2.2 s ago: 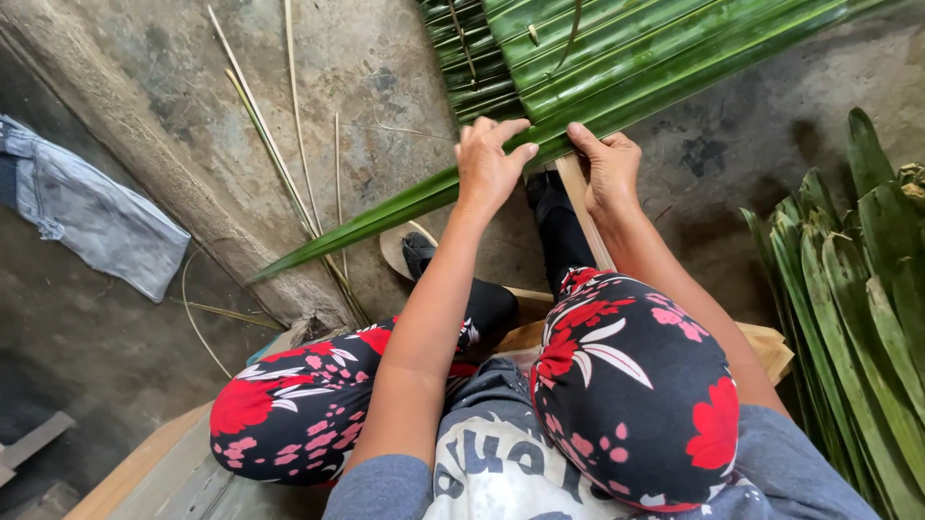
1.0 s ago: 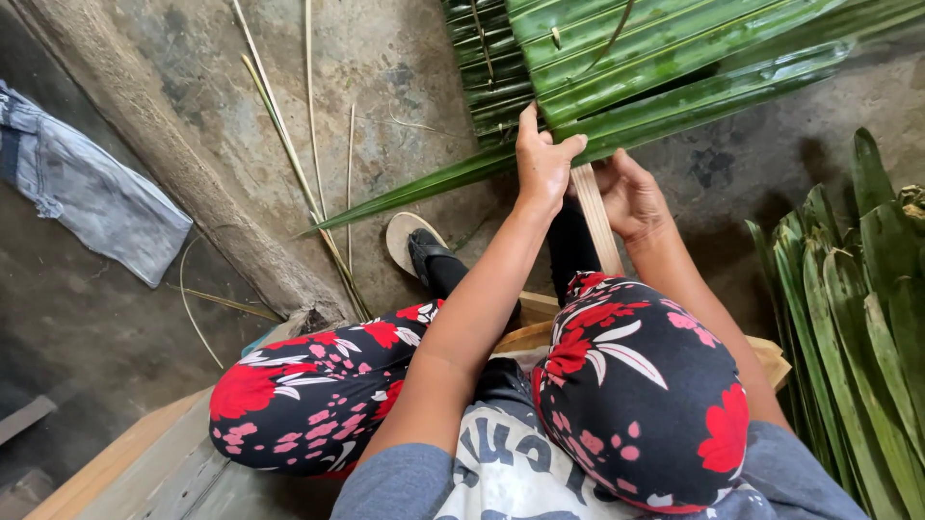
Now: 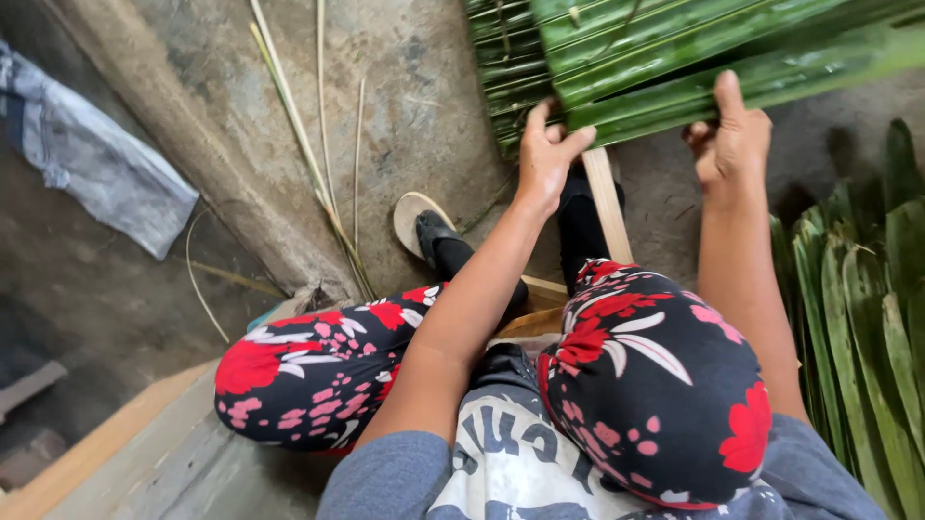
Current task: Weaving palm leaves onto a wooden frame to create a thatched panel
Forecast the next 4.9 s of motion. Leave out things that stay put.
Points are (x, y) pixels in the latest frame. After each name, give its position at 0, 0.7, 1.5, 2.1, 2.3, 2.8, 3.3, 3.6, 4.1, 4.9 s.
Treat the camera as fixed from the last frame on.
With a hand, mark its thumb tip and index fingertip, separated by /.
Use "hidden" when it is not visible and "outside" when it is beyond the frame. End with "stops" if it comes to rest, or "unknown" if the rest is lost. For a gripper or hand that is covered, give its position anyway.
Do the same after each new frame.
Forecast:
long green palm leaf: (723, 92) (702, 81) (715, 62) (703, 64) (700, 64) (725, 55) (693, 66) stops
palm thatch panel on a wooden slat: (679, 35) (679, 35) (681, 32) (670, 36) (666, 36) (698, 33) (661, 41) (661, 43) (659, 50) (651, 43)
thin stitching strip: (629, 20) (629, 20) (629, 20) (629, 20) (629, 20) (608, 24) (588, 28) (595, 81) (599, 92) (578, 85)
left hand: (590, 131)/(564, 100) (571, 118)/(578, 118) (598, 81)/(553, 99) (595, 82)/(581, 82) (592, 80)/(579, 80) (619, 49)/(641, 15) (560, 16)/(567, 30) (576, 54)/(583, 61) (581, 54)/(586, 71) (572, 95)/(570, 54)
right hand: (725, 72)/(730, 108) (733, 60)/(726, 78) (726, 46)/(732, 84) (607, 61)/(610, 64) (604, 60)/(612, 60) (601, 54)/(607, 62) (608, 54)/(611, 56) (608, 54)/(606, 68) (605, 58)/(603, 79) (608, 60)/(599, 64)

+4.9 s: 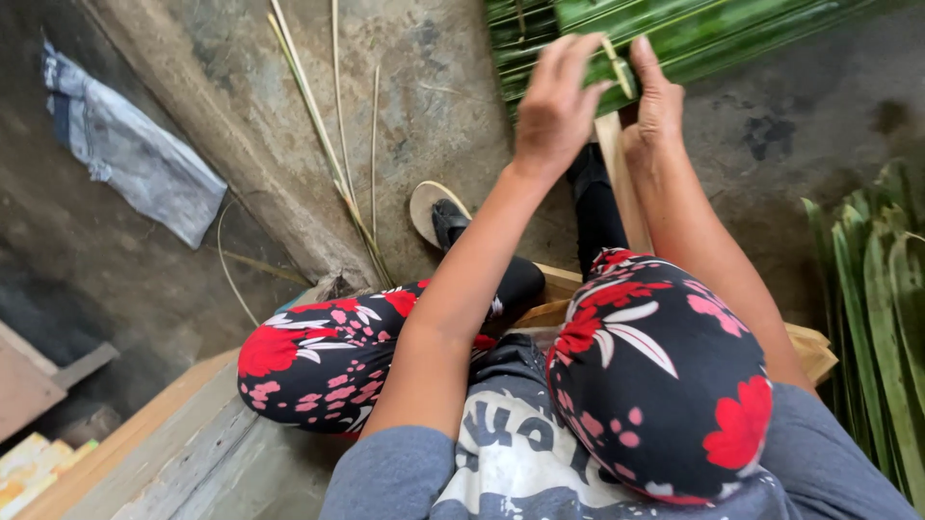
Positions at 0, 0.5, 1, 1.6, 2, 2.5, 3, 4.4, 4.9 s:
long green palm leaf: (737, 48) (761, 64) hidden hidden hidden hidden hidden hidden hidden
palm thatch panel on a wooden slat: (687, 23) (683, 55) stops
left hand: (599, 82)/(597, 39) (452, 87)/(439, 65) (446, 148)/(441, 144) (488, 192)/(479, 187) (494, 202)/(488, 196) (481, 194)/(480, 187) (476, 189)/(477, 184) (492, 176)/(486, 167) (497, 174)/(492, 163)
right hand: (639, 42)/(629, 47) (713, 150)/(709, 139) outside (909, 329)/outside (834, 335)/(881, 332) outside (894, 201)/outside unknown

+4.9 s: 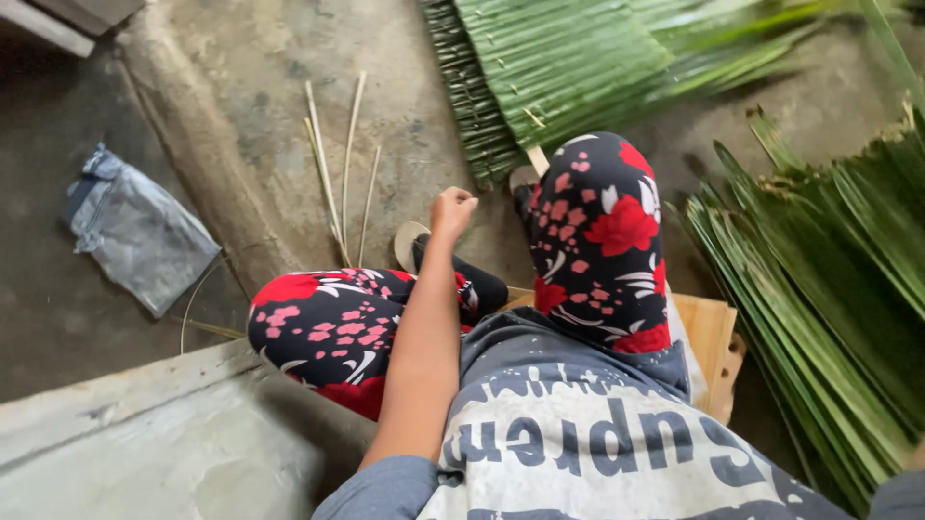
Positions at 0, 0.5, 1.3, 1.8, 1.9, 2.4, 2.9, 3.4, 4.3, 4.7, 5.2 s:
long green palm leaf: hidden hidden (532, 202) (552, 176) (558, 171) (567, 168) (563, 168) (560, 168) (574, 157) (639, 138) (629, 140)
left hand: (477, 198)/(472, 196) (515, 192)/(509, 188) (532, 193)/(519, 186) (543, 180)/(535, 174) (547, 176)/(539, 170) (548, 176)/(534, 171) (550, 173)/(526, 160) (552, 168)/(522, 162) (567, 162)/(541, 142) (565, 169)/(539, 149) (560, 168)/(533, 156)

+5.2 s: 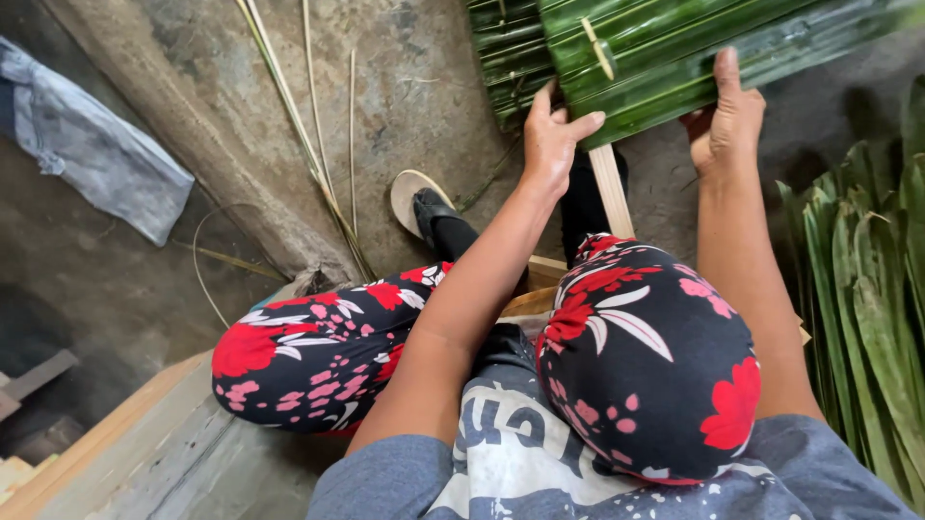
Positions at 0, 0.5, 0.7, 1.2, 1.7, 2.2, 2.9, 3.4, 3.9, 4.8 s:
long green palm leaf: (730, 72) (715, 120) (715, 103) (702, 63) (705, 57) (696, 54) (703, 49) outside outside outside
palm thatch panel on a wooden slat: (672, 32) (672, 32) (672, 32) (672, 32) (672, 32) (651, 18) (659, 30) outside outside outside
thin stitching strip: (597, 48) (597, 48) (597, 48) (597, 48) (597, 48) (597, 48) (597, 48) (597, 48) (614, 22) outside
left hand: (601, 117)/(566, 78) (572, 123)/(573, 148) (568, 107)/(573, 129) (571, 99)/(581, 107) (580, 75)/(581, 76) (588, 66)/(582, 78) (596, 59)/(593, 67) outside/(590, 20) unknown
right hand: (728, 48)/(726, 74) (724, 104)/(708, 118) (723, 83)/(709, 96) (727, 31)/(723, 64) (730, 26)/(731, 55) (648, 35)/(625, 41) (639, 26)/(638, 30) outside outside outside

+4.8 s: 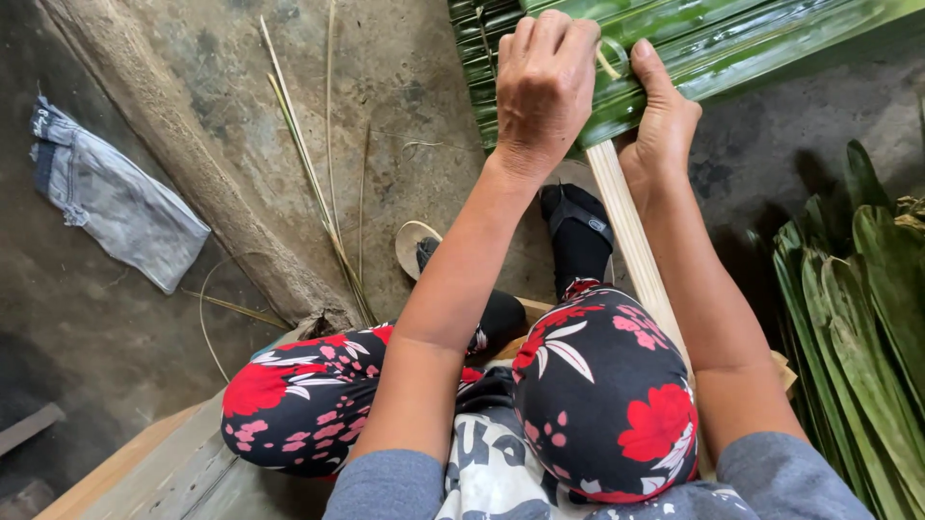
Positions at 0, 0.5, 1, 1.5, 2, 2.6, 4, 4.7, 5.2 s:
long green palm leaf: (752, 58) (728, 60) (709, 68) (705, 69) (703, 71) (698, 67) (709, 75) (700, 85) (696, 87)
palm thatch panel on a wooden slat: (708, 32) (683, 27) (672, 39) (669, 43) (673, 42) (663, 42) (657, 42) (646, 46) (657, 48)
thin stitching strip: (608, 64) (592, 53) (535, 159) (593, 34) (596, 30) (590, 29) (602, 145) (596, 146) (602, 134)
left hand: (591, 39)/(589, 44) (563, 111)/(575, 83) (551, 146)/(555, 132) (573, 132)/(578, 128) (590, 114)/(596, 124) (575, 112)/(578, 95) (681, 189)/(692, 186) (643, 203)/(658, 205) (639, 194)/(632, 195)
right hand: (634, 47)/(634, 57) (630, 54)/(630, 61) (634, 54)/(635, 61) (637, 53)/(633, 59) (640, 50)/(641, 58) (635, 52)/(634, 60) (632, 84)/(639, 111) (614, 82)/(639, 108) (725, 86)/(718, 82)

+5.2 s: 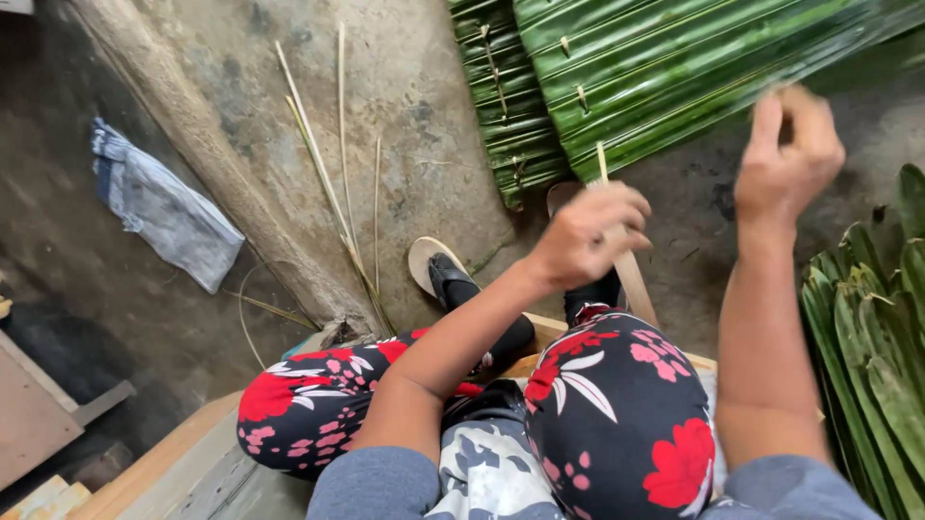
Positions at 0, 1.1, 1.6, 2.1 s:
palm thatch panel on a wooden slat: (672, 65) (673, 62) (677, 39) (635, 21)
left hand: (640, 230)/(634, 229) (577, 129)/(572, 128) (560, 134)/(550, 120) (551, 115)/(536, 101)
right hand: (748, 105)/(740, 102) (623, 57)/outside (613, 257)/(611, 251) (584, 243)/(584, 245)

